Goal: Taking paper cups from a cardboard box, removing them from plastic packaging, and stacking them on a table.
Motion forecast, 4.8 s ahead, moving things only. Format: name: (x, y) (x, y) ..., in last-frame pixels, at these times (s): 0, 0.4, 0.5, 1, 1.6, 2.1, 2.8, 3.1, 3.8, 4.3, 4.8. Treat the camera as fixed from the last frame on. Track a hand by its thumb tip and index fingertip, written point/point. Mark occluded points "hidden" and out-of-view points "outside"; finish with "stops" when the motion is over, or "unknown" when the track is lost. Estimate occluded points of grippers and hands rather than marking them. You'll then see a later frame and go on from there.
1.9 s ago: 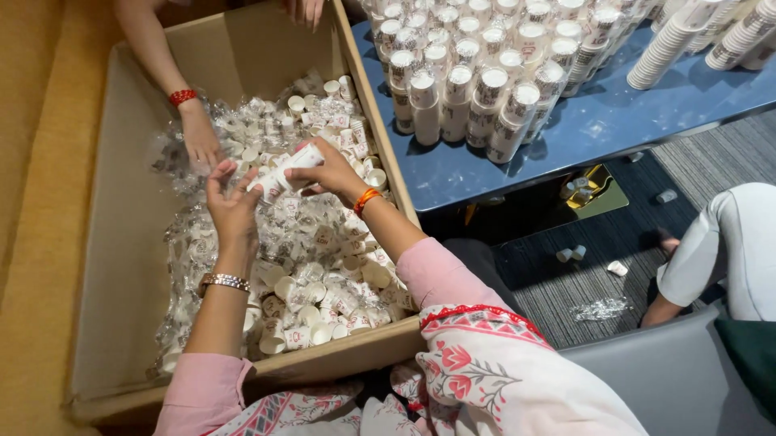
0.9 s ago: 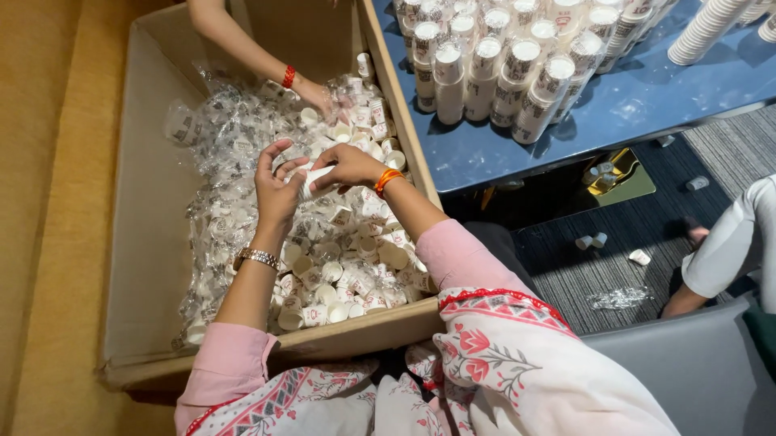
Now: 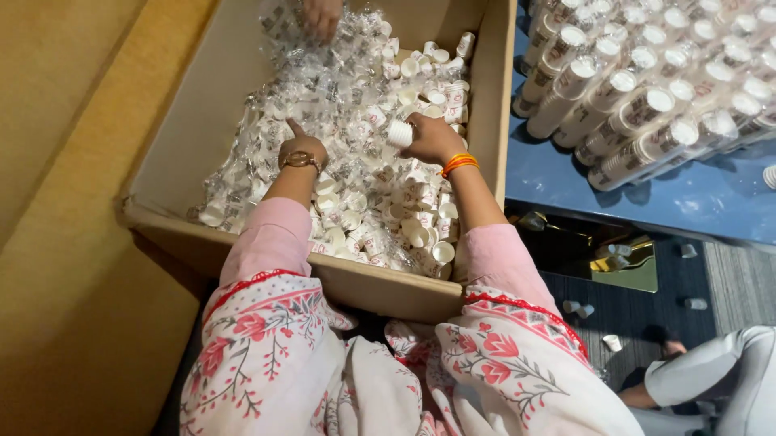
stack of white paper cups: (410, 136) (403, 132) (403, 133) (405, 133) (407, 123) (403, 129) (397, 139) (396, 141) (396, 144) (397, 136) (404, 121)
left hand: (317, 161)/(311, 148) (307, 123)/(310, 109) (325, 135)/(327, 131) (321, 175)/(320, 170) (387, 113)/(391, 126) (315, 169)/(310, 166) (324, 179)/(322, 173) (320, 198)/(320, 184) (316, 179)/(315, 170) (376, 127)/(373, 117) (383, 109)/(380, 108)
right hand: (399, 157)/(408, 126) (397, 155)/(403, 120) (398, 155)/(402, 121) (402, 157)/(404, 120) (400, 145)/(407, 101) (398, 152)/(401, 112) (396, 162)/(397, 125) (396, 164)/(396, 126) (395, 166)/(397, 130) (401, 161)/(405, 129) (400, 147)/(403, 100)

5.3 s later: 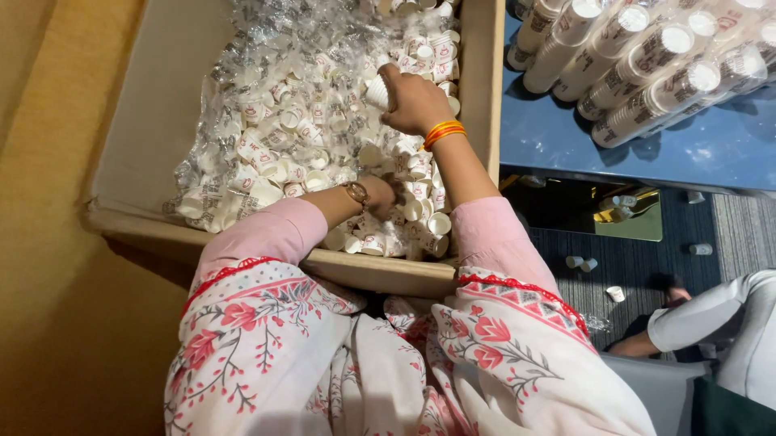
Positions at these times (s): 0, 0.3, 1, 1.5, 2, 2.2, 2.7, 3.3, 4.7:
stack of white paper cups: (383, 93) (377, 94) (382, 98) (382, 96) (381, 89) (383, 78) (388, 65) (392, 58) (376, 69)
left hand: (381, 220)/(392, 207) (374, 228)/(372, 217) (368, 71)/(370, 79) (373, 77)/(374, 83) (353, 58)/(361, 69) (368, 98)/(366, 101) (419, 149)/(412, 133) (415, 157)/(415, 147) (360, 72)/(363, 91)
right hand: (385, 120)/(386, 74) (380, 121)/(379, 74) (389, 126)/(386, 72) (389, 124)/(377, 53) (388, 109)/(382, 65) (389, 102)/(390, 57) (397, 91)/(393, 53) (400, 85)/(392, 45) (401, 100)/(364, 29)

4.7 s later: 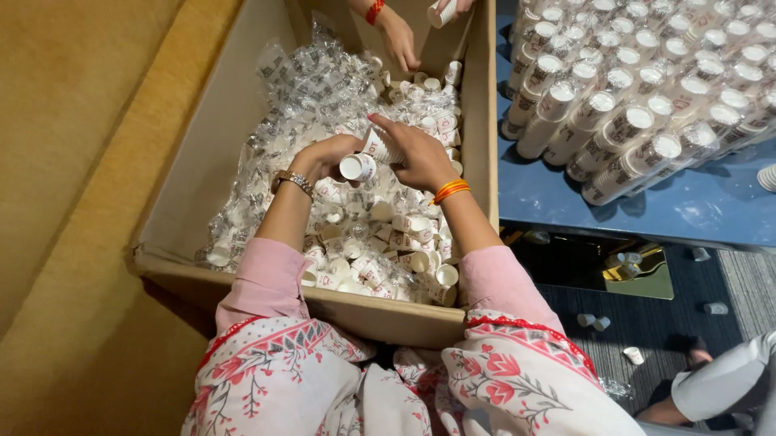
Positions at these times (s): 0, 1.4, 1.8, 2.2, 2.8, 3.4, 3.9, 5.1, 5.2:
stack of white paper cups: (382, 145) (402, 115) (533, 140) (572, 182) (547, 163) stops
white printed paper cup: hidden hidden hidden hidden hidden hidden hidden (461, 123) (523, 131)
left hand: (369, 147)/(372, 161) (375, 110)/(391, 117) (417, 127)/(423, 129) (433, 149)/(424, 137) (431, 208)/(425, 196) (432, 274)/(443, 241) (434, 265)/(445, 251) (424, 161)/(438, 147) (432, 150)/(433, 131)
right hand: (403, 168)/(372, 116) (413, 134)/(430, 101) (501, 152)/(523, 130) (538, 198)/(573, 184) (412, 143)/(409, 130) (414, 174)/(405, 160) (418, 171)/(411, 156) (452, 124)/(459, 114) (515, 125)/(535, 110)

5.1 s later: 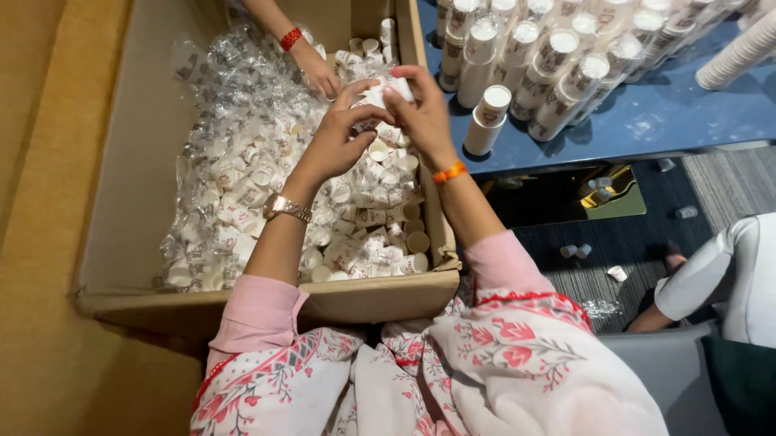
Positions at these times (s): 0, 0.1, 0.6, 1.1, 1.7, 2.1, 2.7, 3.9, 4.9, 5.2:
white printed paper cup: (396, 91) (461, 89) (507, 99) (506, 95) hidden hidden hidden hidden hidden hidden
white printed paper cup: (370, 101) (358, 113) (371, 120) (387, 119) (511, 96) (501, 91) (501, 91) hidden hidden hidden
white printed paper cup: hidden (377, 100) (403, 133) (429, 132) (408, 131) (408, 133) (545, 71) (500, 99) stops
left hand: (370, 138)/(382, 120) (375, 125)/(371, 104) (382, 117)/(378, 96) (391, 117)/(401, 91) (410, 133)/(409, 106) (422, 153)/(401, 92) (423, 162)/(411, 104) (381, 229)/(388, 212) (363, 163)/(342, 123) (344, 135)/(330, 109)
right hand: (390, 93)/(396, 80) (454, 83)/(472, 62) (490, 103)/(505, 76) (414, 138)/(422, 105) (502, 98)/(513, 70) (412, 150)/(416, 114) (527, 76)/(543, 67) (367, 151)/(365, 147) (357, 147)/(352, 131) (362, 158)/(334, 129)

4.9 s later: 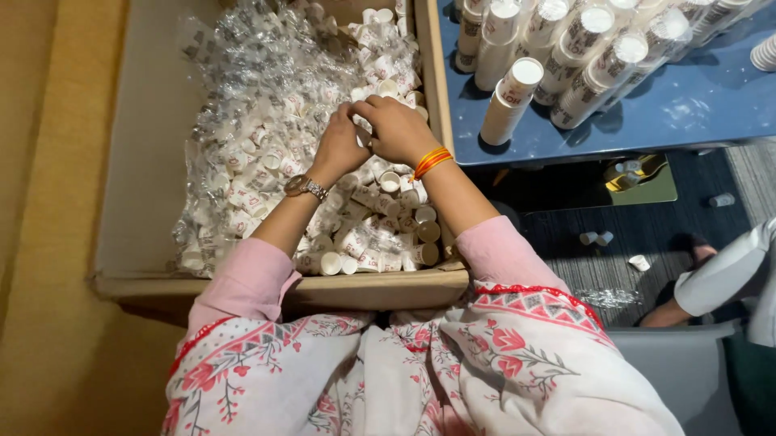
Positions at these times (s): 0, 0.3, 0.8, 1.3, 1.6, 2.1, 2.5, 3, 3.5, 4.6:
clear plastic sleeve: hidden hidden hidden hidden (355, 152) (367, 123) (386, 118) (378, 96) (372, 88) (364, 81)
left hand: (370, 147)/(347, 103) (349, 118)/(334, 88) (321, 153)/(313, 148) (330, 148)/(329, 137) (335, 152)/(338, 131) (359, 122)/(351, 113) (367, 157)/(371, 130) (346, 98)/(342, 94) (331, 80)/(332, 54) (324, 75)/(314, 72)
right hand: (363, 131)/(358, 113) (368, 143)/(338, 112) (395, 165)/(384, 163) (387, 176)/(380, 168) (384, 175)/(376, 167) (376, 117)/(382, 82) (399, 94)/(408, 97) (414, 91)/(419, 63) (412, 101)/(413, 62) (411, 104)/(414, 62)

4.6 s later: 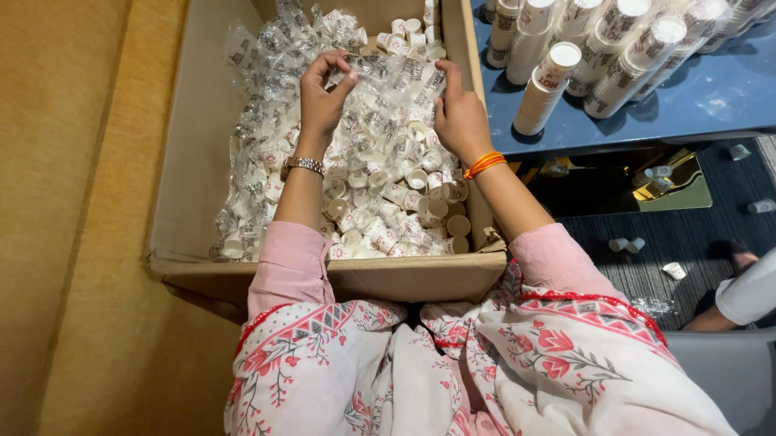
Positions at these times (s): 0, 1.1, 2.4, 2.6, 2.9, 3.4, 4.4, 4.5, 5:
clear plastic sleeve: (394, 80) (387, 76) (382, 75) (393, 61) (458, 12) (565, 37) (604, 202) (651, 160) outside
left hand: (357, 75)/(347, 73) (332, 59)/(327, 64) (323, 72)/(308, 29) (314, 57)/(296, 10) (450, 54)/(464, 56) (588, 102)/(595, 78) (579, 89)/(581, 96) (568, 73)/(570, 82) (545, 36)/(538, 44)
right hand: (438, 101)/(442, 60) (440, 100)/(444, 58) (445, 97)/(452, 53) (455, 92)/(466, 62) (529, 97)/(529, 83) (603, 105)/(577, 131) (593, 106)/(550, 131) (603, 96)/(560, 111) (630, 43)/(606, 79)

